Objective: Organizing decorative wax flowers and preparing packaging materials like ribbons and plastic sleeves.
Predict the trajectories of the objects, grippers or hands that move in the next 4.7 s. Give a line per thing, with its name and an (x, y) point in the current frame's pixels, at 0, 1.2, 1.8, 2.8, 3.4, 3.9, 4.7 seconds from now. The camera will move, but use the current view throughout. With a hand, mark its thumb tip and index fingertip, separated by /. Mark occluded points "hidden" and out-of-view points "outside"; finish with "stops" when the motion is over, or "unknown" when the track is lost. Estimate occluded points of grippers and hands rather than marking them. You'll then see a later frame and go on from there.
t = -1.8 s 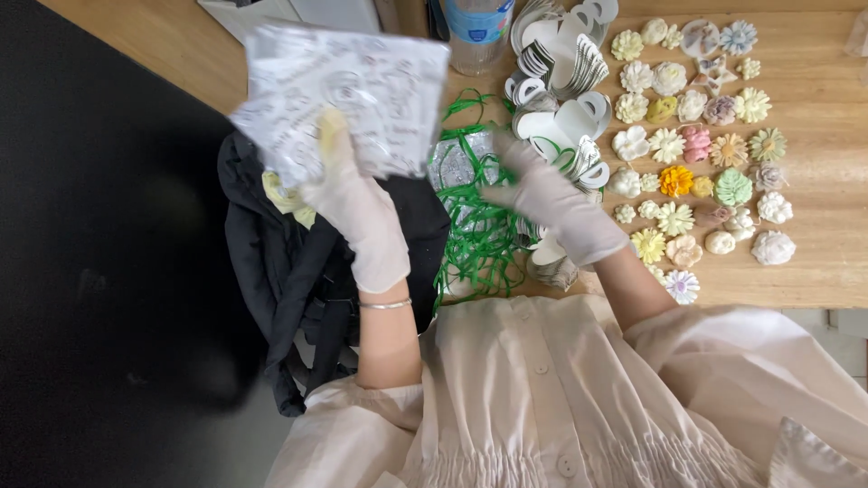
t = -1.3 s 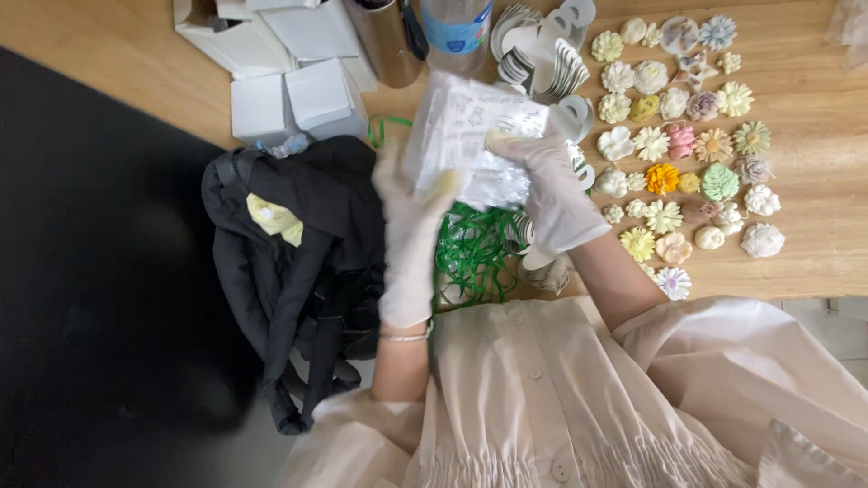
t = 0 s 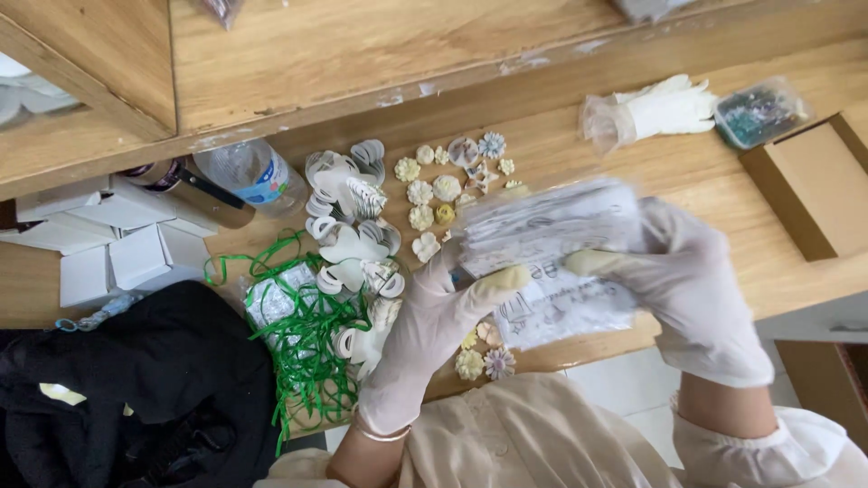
stack of printed plastic sleeves: (549, 251) (573, 140) (419, 163) (359, 158) (362, 176) (385, 182) (396, 177)
stack of white die-cut paper boxes: (355, 251) (355, 251) (355, 251) (381, 240) (386, 248) (387, 253) (344, 268)
left hand: (510, 286)/(507, 231) (495, 327)/(468, 312) (464, 346)/(442, 333) (364, 212)/(352, 196) (373, 232)/(373, 214) (376, 226)/(368, 214) (358, 224)/(346, 213)
right hand: (579, 259)/(597, 226) (571, 144)/(567, 129) (435, 162)/(438, 146) (376, 153)/(377, 148) (406, 178)/(397, 166) (414, 178)/(415, 174) (419, 186)/(423, 179)

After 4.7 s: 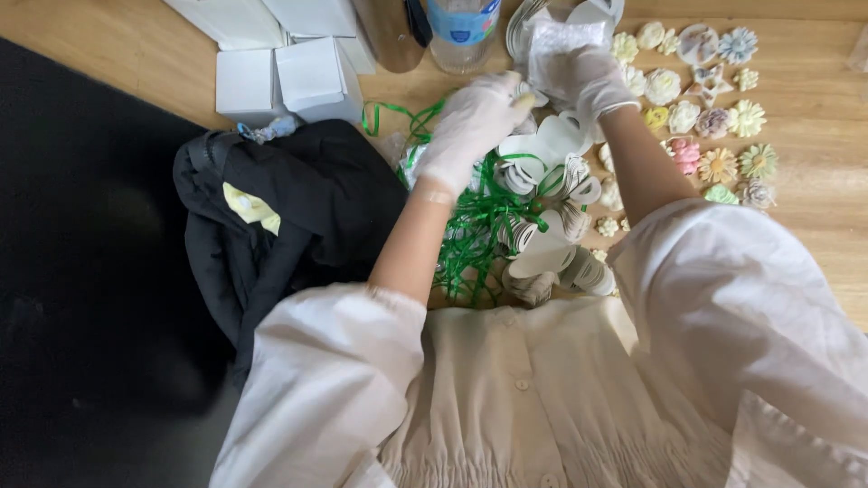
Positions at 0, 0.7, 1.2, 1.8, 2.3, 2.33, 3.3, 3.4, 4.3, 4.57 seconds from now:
stack of printed plastic sleeves: (563, 52) (522, 101) stops
bunch of green ribbons: (477, 228) (450, 257) (428, 265) (441, 268) (457, 221) (457, 216) (413, 243) (398, 219) (291, 201) (427, 231)
left hand: (530, 105)/(514, 84) (454, 303)/(444, 319) (421, 196)/(454, 191) (373, 240)/(401, 242) (420, 200)/(451, 192) (425, 197)/(450, 185) (382, 156)/(425, 140) (354, 147)/(406, 127) (213, 130)/(247, 112) (398, 155)/(458, 158)
right hand: (567, 71)/(574, 63) (464, 223)/(473, 213) (436, 267)/(436, 234) (488, 205)/(483, 193) (476, 159)/(467, 148) (475, 160)/(465, 149) (428, 209)/(419, 180) (427, 256)/(422, 244) (580, 176)/(586, 187) (492, 122)/(492, 127)

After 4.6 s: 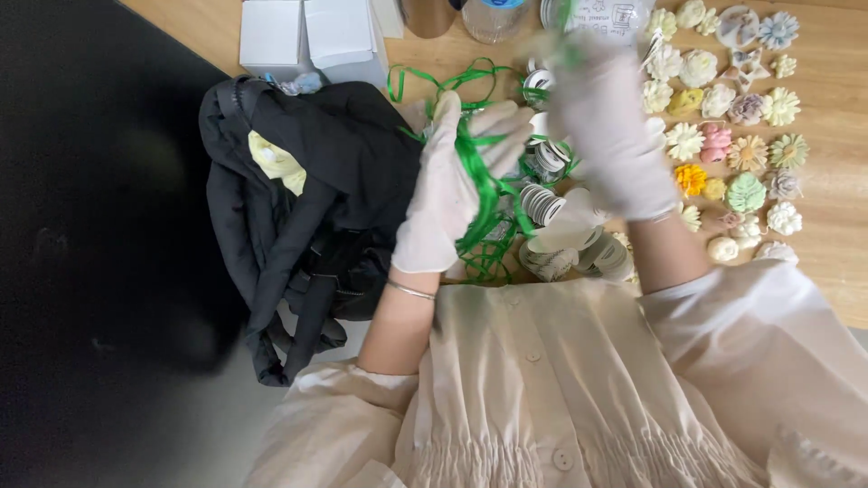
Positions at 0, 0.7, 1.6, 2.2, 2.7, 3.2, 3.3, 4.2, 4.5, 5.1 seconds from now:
bunch of green ribbons: (477, 169) (472, 173) (596, 213) (374, 229) (406, 189) (432, 152) (434, 150) (413, 121) (462, 98) (461, 189)
single printed plastic sleeve: hidden hidden hidden (470, 153) (492, 168) (490, 241) (499, 240) stops
left hand: (442, 98)/(502, 109) (445, 124)/(456, 154) (631, 266)/(620, 253) (331, 184)/(371, 183) (430, 159)/(456, 165) (474, 106)/(496, 121) (468, 105)/(487, 120) (450, 126)/(451, 133) (490, 88)/(509, 104) (437, 118)/(450, 139)
right hand: (549, 68)/(546, 75) (476, 239)/(474, 152) (559, 93)/(571, 55) (491, 175)/(483, 167) (508, 123)/(508, 124) (489, 140)/(485, 126) (485, 156)/(485, 132) outside/(643, 5) (577, 14)/(567, 36) (482, 270)/(469, 229)

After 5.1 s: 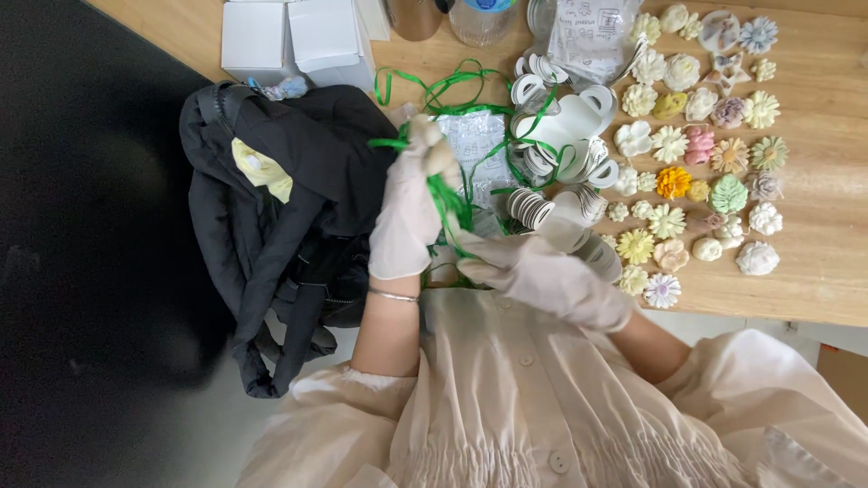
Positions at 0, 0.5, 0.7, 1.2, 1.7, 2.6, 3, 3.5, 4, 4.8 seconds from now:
bunch of green ribbons: (445, 197) (436, 219) (444, 212) (462, 175) (436, 213) (469, 187) (492, 199) (480, 81) (510, 102) (475, 183)
stack of white die-cut paper boxes: (564, 129) (564, 129) (564, 129) (564, 129) (561, 125) (567, 104) (571, 107) (575, 96) (572, 119) (553, 138)
left hand: (418, 124)/(433, 145) (411, 125)/(424, 147) (441, 140)/(459, 150) (443, 107)/(456, 113) (405, 127)/(421, 143) (476, 136)/(494, 139) (510, 133)/(522, 134) (532, 99)/(512, 96) (521, 121)/(521, 125) (447, 115)/(487, 128)
right hand: (468, 279)/(454, 237) (529, 126)/(515, 88) (543, 92)/(543, 92) (494, 243)/(485, 222) (536, 143)/(537, 145) (554, 115)/(561, 118) (545, 154)/(549, 160) (572, 146)/(566, 153) (548, 151)/(540, 147) (527, 94)/(525, 93)

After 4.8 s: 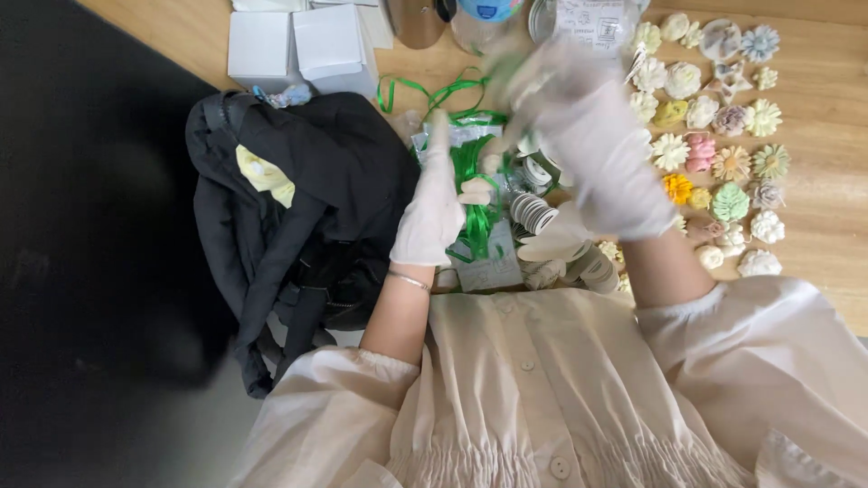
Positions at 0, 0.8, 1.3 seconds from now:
bunch of green ribbons: (472, 190) (445, 225) (430, 212)
left hand: (443, 124)/(482, 135) (413, 167)/(435, 179) (383, 167)/(429, 154)
right hand: (518, 100)/(516, 100) (513, 165)/(516, 165) (494, 180)/(494, 181)

